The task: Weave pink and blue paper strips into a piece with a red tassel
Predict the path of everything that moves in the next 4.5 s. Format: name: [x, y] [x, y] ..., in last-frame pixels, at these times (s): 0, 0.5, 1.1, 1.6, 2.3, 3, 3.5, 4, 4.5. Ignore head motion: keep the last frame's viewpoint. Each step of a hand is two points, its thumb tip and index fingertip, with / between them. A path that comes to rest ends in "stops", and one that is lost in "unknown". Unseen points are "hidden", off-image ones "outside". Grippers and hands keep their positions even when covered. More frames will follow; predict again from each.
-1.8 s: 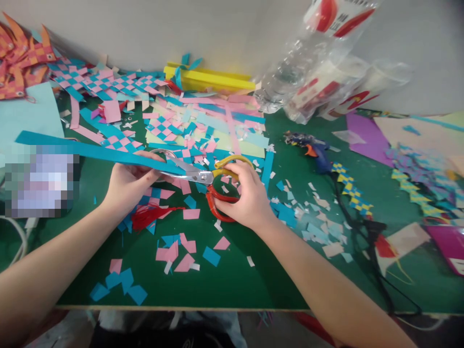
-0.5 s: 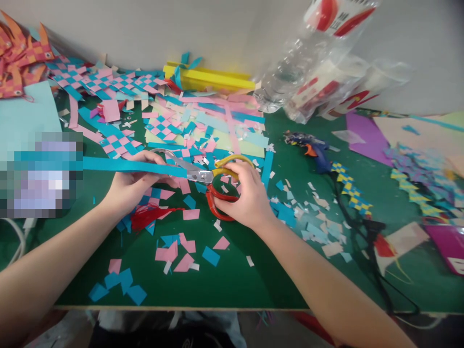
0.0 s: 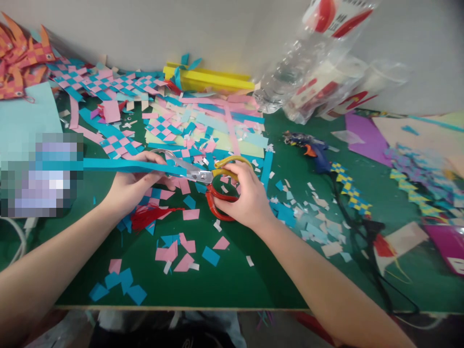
scissors with red and yellow handles: [209, 178] [208, 177] [209, 177] [209, 178] [208, 178] [217, 164] [215, 165] stops
long blue paper strip: [116, 165] [117, 164] [116, 162] [117, 162] [114, 161] [106, 156] [108, 154] [113, 151] [114, 147]
left hand: [163, 170]/[165, 169] [164, 169]/[165, 169] [161, 167]/[164, 165] [163, 168]/[165, 164] [159, 166]/[163, 164] [157, 162]/[160, 162] [161, 167]/[166, 168] [177, 199]/[188, 198] [176, 197]/[186, 196]
right hand: [214, 193]/[219, 169] [214, 195]/[218, 172] [213, 194]/[218, 171] [212, 195]/[218, 172] [212, 195]/[217, 171] [219, 182]/[229, 164] [219, 183]/[228, 164] [219, 183]/[225, 165] [220, 183]/[223, 165]

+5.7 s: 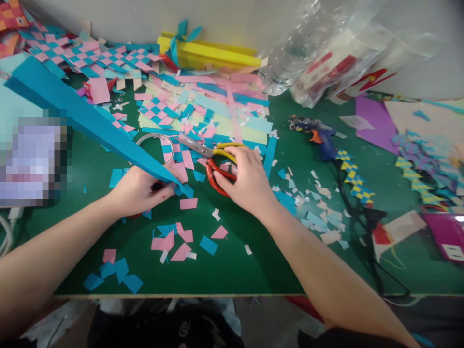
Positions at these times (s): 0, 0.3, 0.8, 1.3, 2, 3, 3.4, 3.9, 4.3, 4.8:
scissors with red and yellow handles: [210, 153] [211, 153] [210, 153] [210, 153] [210, 153] [210, 151] [218, 143] [221, 148] [219, 150] [216, 153]
long blue paper strip: [105, 132] [104, 131] [105, 131] [105, 135] [105, 134] [100, 119] [96, 111] [94, 112] [94, 117] [92, 122]
left hand: [171, 186]/[183, 187] [172, 184]/[183, 184] [170, 184]/[181, 183] [171, 186]/[179, 186] [171, 186]/[182, 184] [169, 172]/[169, 180] [172, 171]/[166, 182] [168, 164]/[163, 169] [162, 162]/[165, 165] [156, 160]/[166, 162]
right hand: [217, 172]/[220, 153] [218, 172]/[221, 153] [217, 172]/[221, 153] [218, 171]/[221, 152] [218, 171]/[221, 152] [219, 169]/[222, 152] [223, 167]/[232, 148] [218, 170]/[234, 150] [214, 172]/[231, 152] [212, 174]/[227, 153]

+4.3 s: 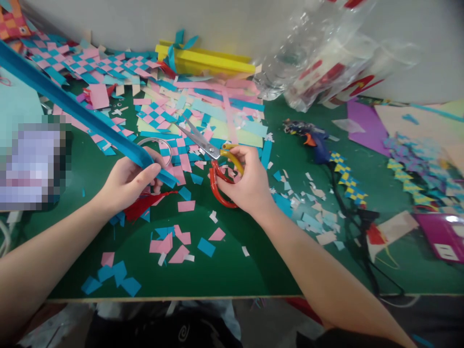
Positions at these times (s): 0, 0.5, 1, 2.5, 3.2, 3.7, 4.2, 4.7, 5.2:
scissors with red and yellow handles: [216, 154] [213, 156] [217, 156] [205, 165] [205, 165] stops
long blue paper strip: [94, 124] [93, 127] [96, 137] [104, 139] [106, 177] [109, 182] [112, 185] [109, 173] [143, 198]
left hand: [161, 166]/[163, 168] [155, 163]/[164, 166] [152, 151]/[160, 156] [163, 163]/[168, 167] [159, 161]/[170, 168] [164, 165]/[171, 167] [168, 170]/[172, 170] [143, 149]/[168, 166] [159, 166]/[166, 169]
right hand: [211, 175]/[228, 156] [210, 177]/[223, 156] [210, 180]/[225, 155] [206, 184]/[215, 163] stops

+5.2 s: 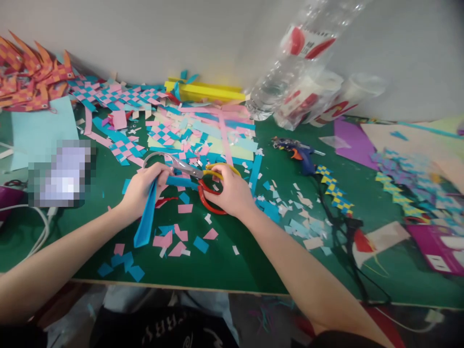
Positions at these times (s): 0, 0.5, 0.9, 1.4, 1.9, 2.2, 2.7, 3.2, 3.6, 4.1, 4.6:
scissors with red and yellow handles: [200, 175] [200, 175] [209, 165] [208, 165] [208, 166] [208, 167] [209, 168] [212, 176] [216, 179] [216, 184] [213, 185]
long blue paper strip: [152, 198] [143, 181] [154, 188] [154, 187] [153, 186] [151, 187] [150, 186] stops
left hand: [165, 173]/[171, 176] [159, 172]/[166, 180] [160, 185]/[172, 196] [172, 196]/[176, 196] [173, 183]/[176, 183] [171, 183]/[176, 183] [168, 180]/[172, 179] [168, 180]/[173, 175] [171, 183]/[174, 177] [170, 183]/[174, 177] [163, 182]/[183, 180]
right hand: [202, 190]/[209, 172] [203, 189]/[209, 173] [209, 181]/[219, 165] [209, 181]/[218, 165] [210, 182]/[218, 166] [208, 182]/[217, 166] [210, 184]/[219, 164] [218, 190]/[219, 170] [224, 192]/[223, 174] [225, 198]/[222, 181] [223, 196]/[218, 180]

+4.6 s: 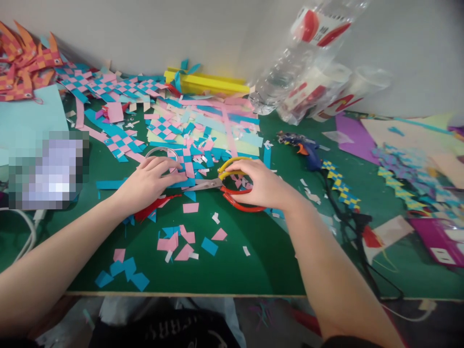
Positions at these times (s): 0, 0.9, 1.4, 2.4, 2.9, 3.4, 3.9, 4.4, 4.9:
left hand: [165, 179]/[187, 177] [175, 183]/[187, 179] stops

